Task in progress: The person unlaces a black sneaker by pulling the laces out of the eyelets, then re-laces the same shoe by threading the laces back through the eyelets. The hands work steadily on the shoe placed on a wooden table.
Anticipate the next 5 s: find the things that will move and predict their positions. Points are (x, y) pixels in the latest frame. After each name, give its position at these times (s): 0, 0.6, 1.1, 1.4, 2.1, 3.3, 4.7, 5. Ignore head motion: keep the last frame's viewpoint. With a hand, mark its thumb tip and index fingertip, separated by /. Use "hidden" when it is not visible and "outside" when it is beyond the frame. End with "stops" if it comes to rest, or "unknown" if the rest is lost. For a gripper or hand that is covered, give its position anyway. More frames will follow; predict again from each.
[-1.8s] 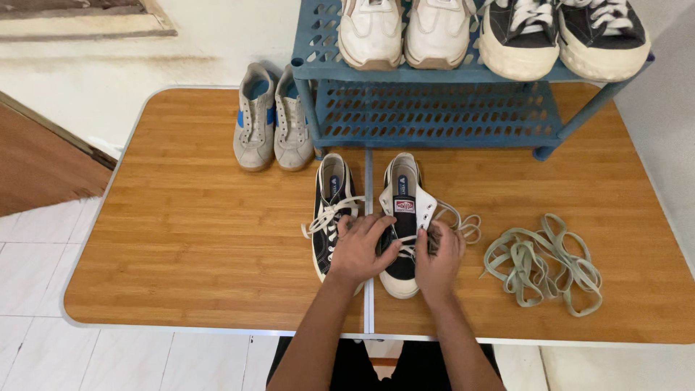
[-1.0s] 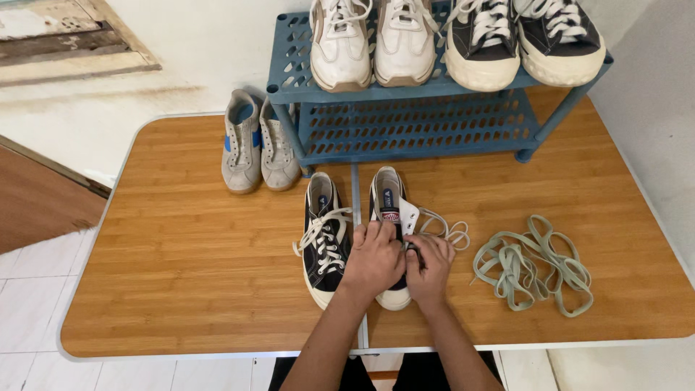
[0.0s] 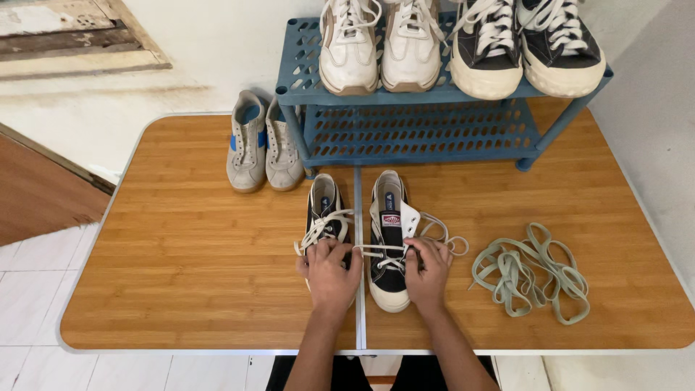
white shoelace: (389, 251) (406, 248) (376, 244) (367, 241) (393, 246) (396, 247) (372, 247) (366, 236)
left hand: (358, 252)/(352, 251) (390, 249)/(389, 248) (351, 235)/(348, 232) (324, 222)/(323, 223) (384, 239)/(380, 231) (388, 249)/(389, 239) (360, 251)/(354, 235) (397, 262)/(394, 252)

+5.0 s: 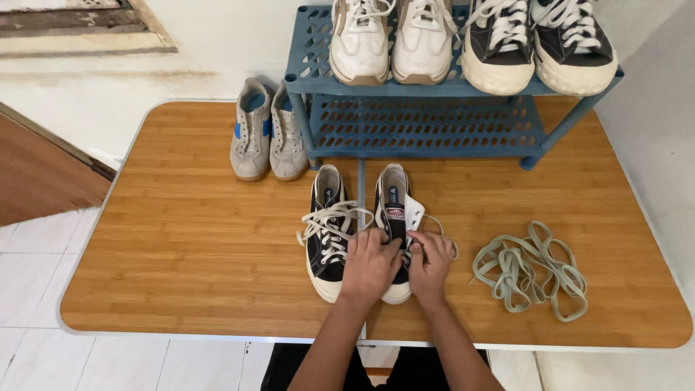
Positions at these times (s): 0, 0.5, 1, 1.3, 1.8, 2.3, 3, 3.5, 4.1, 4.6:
white shoelace: (369, 228) (374, 244) (365, 219) (362, 220) (359, 242) (353, 222) (380, 243) (355, 242) (357, 222) (363, 238)
left hand: (399, 255)/(397, 245) (371, 260)/(374, 255) (400, 254)/(403, 233) (391, 247)/(386, 238) (339, 247)/(332, 242) (391, 247)/(387, 245) (375, 246)/(377, 241) (316, 237)/(305, 227) (391, 254)/(393, 247) (339, 228)/(337, 224)

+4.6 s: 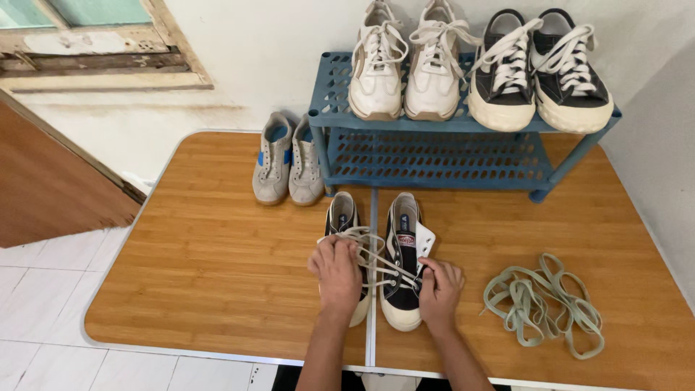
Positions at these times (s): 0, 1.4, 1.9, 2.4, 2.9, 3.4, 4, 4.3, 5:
white shoelace: (376, 261) (379, 260) (370, 242) (369, 239) (371, 254) (364, 251) (375, 258) (392, 271) (390, 270)
left hand: (353, 250)/(351, 246) (355, 249)/(351, 231) (400, 267)/(389, 256) (395, 261)/(386, 254) (358, 244)/(343, 226) (401, 291)/(385, 289) (395, 287)/(388, 284) stops
right hand: (428, 270)/(421, 261) (425, 268)/(419, 259) (427, 269)/(421, 260) (427, 268)/(420, 260) (427, 269)/(421, 260) (426, 268)/(421, 260) (408, 286)/(409, 279) (430, 279)/(429, 277) (413, 279)/(413, 273)

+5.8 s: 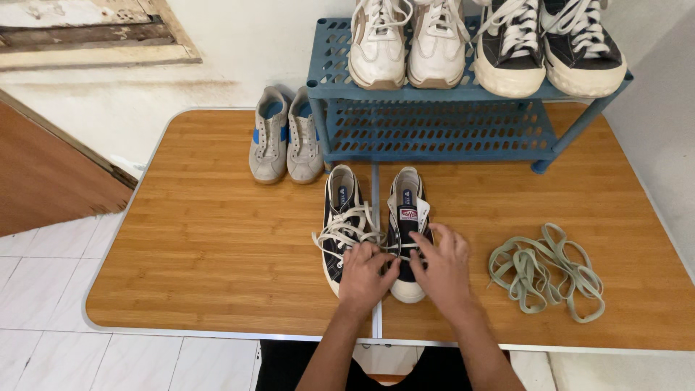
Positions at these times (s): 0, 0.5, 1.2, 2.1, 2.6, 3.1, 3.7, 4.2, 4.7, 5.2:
white shoelace: (396, 245) (397, 246) (432, 242) (421, 244) (413, 246) (405, 249) (431, 243) (429, 234) (429, 240) (447, 246)
right hand: (414, 255)/(415, 237) (409, 255)/(411, 239) (474, 242)/(476, 238) (451, 250)/(454, 245) (426, 255)/(431, 233) (410, 252)/(415, 242) (454, 246)/(460, 241) (430, 254)/(438, 232) (431, 255)/(434, 251) (460, 248)/(472, 232)

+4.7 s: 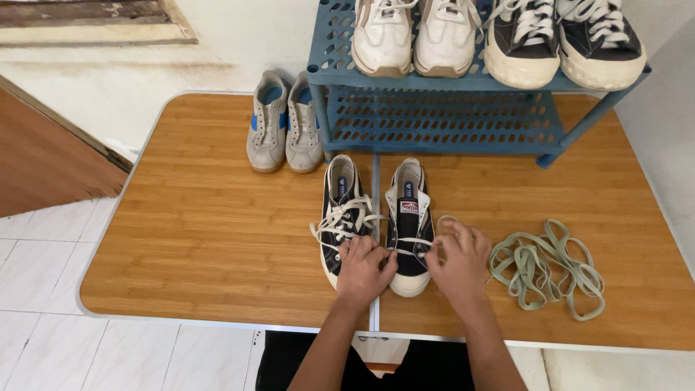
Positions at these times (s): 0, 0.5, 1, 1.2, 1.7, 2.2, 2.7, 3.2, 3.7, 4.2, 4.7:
white shoelace: (432, 236) (450, 242) (450, 239) (448, 240) (447, 244) (448, 243) (451, 247) (445, 246) (451, 245) (442, 243) (448, 244)
left hand: (394, 256)/(389, 255) (395, 256)/(388, 256) (412, 280)/(407, 249) (414, 282)/(406, 249) (413, 280)/(407, 249) stops
right hand: (434, 250)/(437, 246) (463, 244)/(477, 227) (427, 257)/(426, 250) (427, 257)/(426, 250) (420, 260)/(433, 252) (425, 256)/(430, 261) (474, 250)/(465, 256) (430, 256)/(437, 249) (469, 251)/(471, 252) (422, 256)/(429, 241) (461, 251)/(462, 249)

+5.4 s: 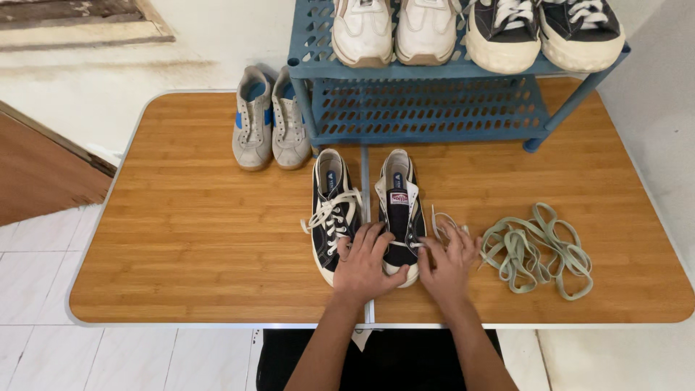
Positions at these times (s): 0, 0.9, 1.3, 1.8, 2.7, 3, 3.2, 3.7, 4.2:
left hand: (405, 270)/(389, 237) (405, 269)/(390, 236) (405, 269)/(390, 236) (400, 265)/(389, 237) (392, 254)/(387, 239) stops
right hand: (422, 249)/(424, 242) (419, 253)/(420, 244) (452, 240)/(450, 241) (460, 243)/(466, 237) (467, 242)/(467, 240) (481, 242)/(478, 240) (449, 244)/(464, 229) (432, 254)/(431, 249) (456, 253)/(463, 247)

